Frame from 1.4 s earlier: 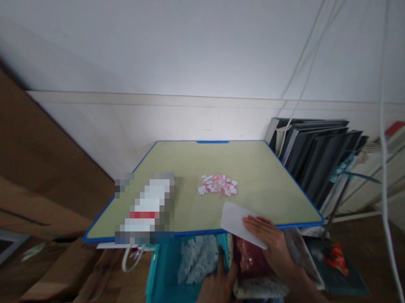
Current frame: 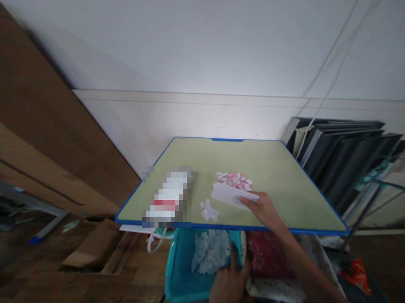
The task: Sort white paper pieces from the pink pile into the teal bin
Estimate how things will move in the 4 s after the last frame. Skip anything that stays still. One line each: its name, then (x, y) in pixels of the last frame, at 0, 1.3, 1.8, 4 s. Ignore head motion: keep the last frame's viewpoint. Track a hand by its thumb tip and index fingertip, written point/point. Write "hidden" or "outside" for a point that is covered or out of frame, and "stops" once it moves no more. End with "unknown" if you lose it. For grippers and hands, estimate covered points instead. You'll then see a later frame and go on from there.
white plastic scraper: (233, 196) (252, 182) (252, 172) (277, 170)
left hand: outside/(251, 255) (248, 299)/(249, 257) (241, 278)/(248, 259) unknown
right hand: (239, 200)/(235, 203) (259, 188)/(256, 184) (259, 172)/(255, 169) (283, 169)/(280, 167)

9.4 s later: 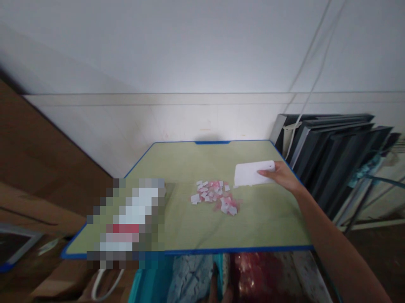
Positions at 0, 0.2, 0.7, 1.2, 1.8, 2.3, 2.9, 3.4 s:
white plastic scraper: (254, 173) (264, 174) (258, 170) (273, 193) (258, 217) (212, 219) (244, 234) (200, 230)
small bunch of white paper pieces: hidden (245, 186) (246, 186) (257, 211) (243, 231) (223, 244) (224, 247) (188, 248)
right hand: (259, 174)/(258, 172) (269, 174)/(268, 171) (264, 170)/(261, 167) (280, 194)/(277, 191) (265, 221)/(263, 217) (218, 224)/(216, 219) (253, 236)/(255, 240) (207, 233)/(209, 235)

